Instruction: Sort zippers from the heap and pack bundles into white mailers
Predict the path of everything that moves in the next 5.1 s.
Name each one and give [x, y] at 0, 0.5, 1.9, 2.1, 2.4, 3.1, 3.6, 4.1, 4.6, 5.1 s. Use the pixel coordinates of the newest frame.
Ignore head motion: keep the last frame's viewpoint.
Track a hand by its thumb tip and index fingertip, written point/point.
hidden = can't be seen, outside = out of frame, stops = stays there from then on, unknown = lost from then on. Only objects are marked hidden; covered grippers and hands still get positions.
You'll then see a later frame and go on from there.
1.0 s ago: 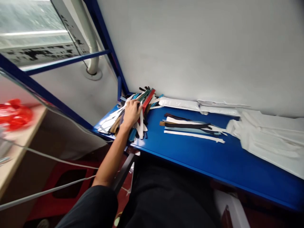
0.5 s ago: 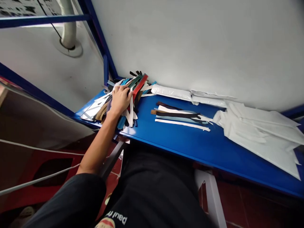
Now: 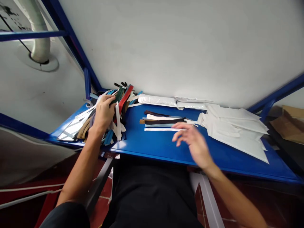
dark green zipper: [118, 96] [173, 143] [161, 118] [170, 131] [151, 131] [169, 119] stops
white zipper: hidden hidden [136, 108] hidden hidden hidden [132, 108] [178, 155] [171, 161] [164, 162]
left hand: [120, 101]/[120, 100] [170, 147]/[172, 144] [125, 108]/[126, 120] [140, 119]/[137, 124] [170, 142]/[172, 134] [134, 107]/[129, 101] [135, 112]/[134, 115] [171, 143]/[172, 136] [167, 135]/[165, 144] [168, 136]/[167, 141]

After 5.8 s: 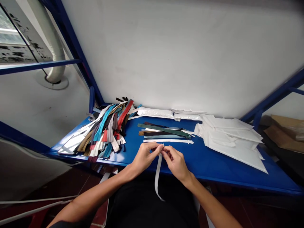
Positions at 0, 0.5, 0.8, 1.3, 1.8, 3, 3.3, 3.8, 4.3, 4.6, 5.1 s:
white zipper: [157, 174] [167, 168] [150, 134] [153, 148] [154, 137] hidden hidden hidden hidden hidden hidden
bundle of assorted zippers: [165, 134] [165, 134] [165, 134] [165, 134] [165, 134] [167, 130] [169, 123] [183, 124] [201, 116] [241, 115] [225, 114]
white padded mailer: hidden hidden hidden hidden hidden hidden hidden hidden hidden [215, 122] [203, 106]
left hand: [164, 145]/[163, 154] [158, 138]/[155, 147] [126, 117]/[127, 126] [165, 156]/[168, 142] [133, 124]/[141, 124] [163, 130]/[167, 123] [167, 124]/[170, 114] [182, 122]/[185, 113] [196, 113]/[207, 107] [205, 119]/[210, 117] [195, 101]/[196, 102]
right hand: [162, 152]/[160, 151] [164, 154]/[167, 159] [174, 152]/[175, 158] [168, 153]/[169, 157] [174, 145]/[174, 149] [170, 132]/[169, 131] [162, 130]/[166, 125] [173, 131]/[177, 127] [194, 113]/[194, 112] [237, 114]/[240, 113] [211, 112]/[215, 118]

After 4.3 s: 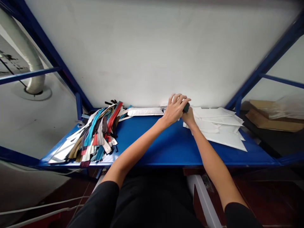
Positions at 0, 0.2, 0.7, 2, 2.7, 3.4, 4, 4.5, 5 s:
bundle of assorted zippers: [186, 108] [222, 103] [207, 104] [155, 130] [153, 133] [150, 124] [146, 121] hidden hidden
white padded mailer: hidden [199, 113] [187, 99] [136, 110] [142, 104] [128, 104] [125, 104] [135, 107] [144, 113]
left hand: [180, 106]/[189, 99] [190, 111]/[195, 108] [179, 95]/[180, 96] [139, 105]/[146, 111] [150, 118]/[150, 113] [144, 111]/[144, 109] [142, 108]/[146, 107] [149, 114]/[154, 115] unknown
right hand: [180, 107]/[180, 106] [218, 102]/[220, 101] [195, 103]/[199, 109] [152, 137]/[157, 138] [146, 135]/[150, 138] [147, 130]/[150, 121] [148, 129]/[145, 118] [141, 138]/[141, 122] [145, 138]/[145, 125]

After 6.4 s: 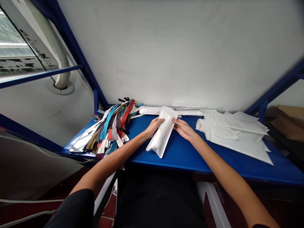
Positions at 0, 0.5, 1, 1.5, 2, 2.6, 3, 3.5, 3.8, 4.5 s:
white padded mailer: [162, 132] [162, 137] [161, 136] [157, 104] [154, 106] stops
red zipper: [127, 113] [127, 113] [127, 113] [127, 113] [127, 113] [129, 108] [176, 133] [179, 135] [178, 136] [177, 137]
left hand: [168, 119]/[168, 120] [162, 117]/[160, 119] [169, 122]/[170, 123] [166, 106]/[171, 103] [163, 110]/[169, 105] [129, 112]/[128, 115] [163, 136]/[164, 139] [164, 144]/[166, 151] [164, 144]/[165, 148] [167, 148]/[163, 150]
right hand: [173, 116]/[171, 119] [176, 119]/[168, 121] [169, 122]/[170, 114] [178, 114]/[178, 112] [172, 119]/[171, 117] [161, 133]/[158, 131] [153, 157]/[157, 159] [171, 140]/[173, 150] [163, 150]/[167, 148] [165, 150]/[165, 154]

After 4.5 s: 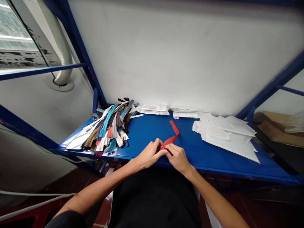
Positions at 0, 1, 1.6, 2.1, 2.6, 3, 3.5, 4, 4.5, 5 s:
red zipper: [176, 136] [177, 137] [178, 134] [177, 135] [195, 138] [172, 142] [168, 132] [164, 136] stops
dark brown zipper: hidden hidden hidden hidden hidden hidden hidden [117, 117] [169, 141] [175, 143]
left hand: [166, 146]/[162, 148] [164, 144]/[162, 159] [166, 148]/[163, 153] [165, 147]/[161, 153] [168, 152]/[162, 155] [168, 161]/[171, 140] [144, 126]/[146, 124] [122, 122]/[120, 125] [165, 143]/[161, 147] [169, 155]/[171, 143]
right hand: [164, 147]/[163, 152] [159, 154]/[163, 157] [164, 149]/[166, 151] [165, 147]/[165, 156] [218, 129]/[218, 133] [168, 153]/[164, 156] [192, 135]/[191, 138] [175, 142]/[179, 152] [162, 151]/[158, 150] [166, 147]/[167, 155]

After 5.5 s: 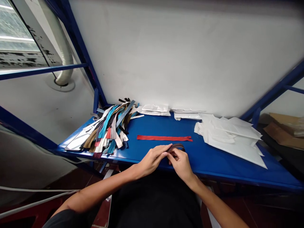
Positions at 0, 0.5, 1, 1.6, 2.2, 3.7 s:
dark brown zipper: [178, 146] [177, 147] [180, 141] [170, 145] [166, 133] [168, 140]
left hand: [166, 154]/[174, 144] [167, 152]/[173, 150] [161, 144]/[164, 148] [165, 163]/[171, 145] [138, 125]/[141, 123] [140, 133]/[146, 129]
right hand: [164, 153]/[168, 157] [169, 153]/[169, 162] [199, 139]/[195, 144] [163, 159]/[160, 167] [193, 137]/[190, 140] [152, 151]/[152, 142]

